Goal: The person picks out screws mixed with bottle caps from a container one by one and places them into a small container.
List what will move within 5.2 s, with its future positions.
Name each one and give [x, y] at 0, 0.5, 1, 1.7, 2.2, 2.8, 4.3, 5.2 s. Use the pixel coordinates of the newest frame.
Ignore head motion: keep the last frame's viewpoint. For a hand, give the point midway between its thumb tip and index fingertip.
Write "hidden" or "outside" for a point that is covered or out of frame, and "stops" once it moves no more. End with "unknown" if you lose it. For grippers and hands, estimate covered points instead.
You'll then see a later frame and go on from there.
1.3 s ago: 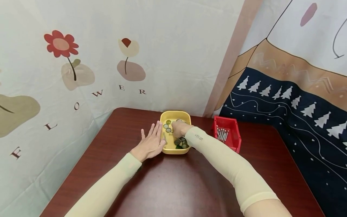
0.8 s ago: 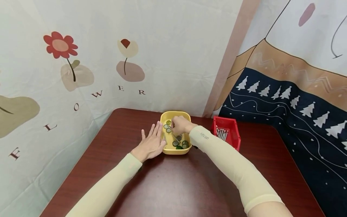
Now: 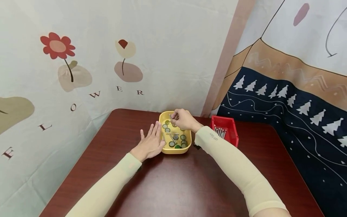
long silver screw: [172, 119] [178, 120] [188, 122] [199, 125] [210, 124] [218, 124] hidden hidden
right hand: [166, 121] [172, 120] [180, 122] [193, 123] [204, 122] [212, 122] [194, 123] [165, 134]

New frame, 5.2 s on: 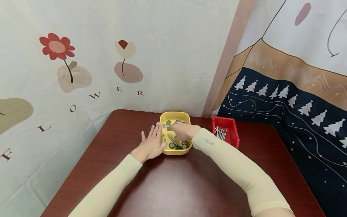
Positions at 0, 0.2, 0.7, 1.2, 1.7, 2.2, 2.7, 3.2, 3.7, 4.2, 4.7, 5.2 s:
long silver screw: [171, 139] [171, 139] hidden hidden hidden [173, 132] [175, 130] [179, 130] [187, 129] [195, 130] [204, 129] [212, 127]
right hand: [165, 135] [165, 137] [165, 138] [166, 140] [166, 138] [165, 134] [167, 132] [172, 130] [178, 130] [188, 129] [197, 128] [205, 125]

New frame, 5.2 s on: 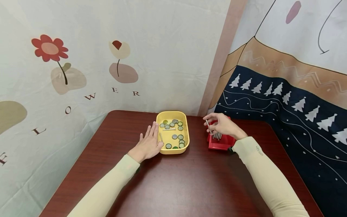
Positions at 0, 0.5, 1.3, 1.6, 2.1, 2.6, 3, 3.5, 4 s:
right hand: [201, 124] [207, 122] [205, 118] [190, 121] [164, 128] [156, 137] [157, 141] [162, 140] [162, 137]

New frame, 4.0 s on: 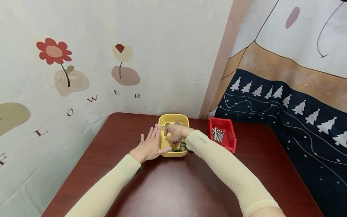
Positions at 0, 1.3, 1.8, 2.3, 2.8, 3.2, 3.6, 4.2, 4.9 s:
long silver screw: [169, 139] [176, 137] [178, 135] [184, 136] [192, 133] [202, 132] [210, 130] [216, 130] hidden
right hand: [163, 139] [169, 136] [171, 136] [177, 135] [186, 132] [195, 131] [203, 128] [211, 129] [209, 129]

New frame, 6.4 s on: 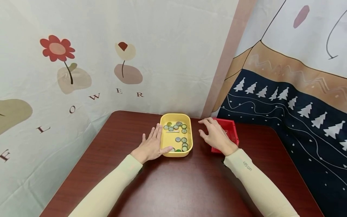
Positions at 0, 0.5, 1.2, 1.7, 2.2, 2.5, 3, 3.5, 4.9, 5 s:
right hand: [195, 127] [188, 128] [177, 129] [172, 128] [168, 127] [165, 129] [165, 134] stops

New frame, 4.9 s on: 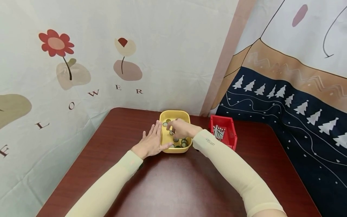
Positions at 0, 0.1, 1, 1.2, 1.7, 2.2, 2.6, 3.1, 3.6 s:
long silver screw: [172, 130] [172, 130] [177, 127] [179, 127] [183, 127] [187, 126] [192, 126] [200, 124] [211, 123]
right hand: [165, 133] [165, 133] [172, 130] [173, 129] [176, 128] [181, 127] [186, 127] [194, 126] [205, 124]

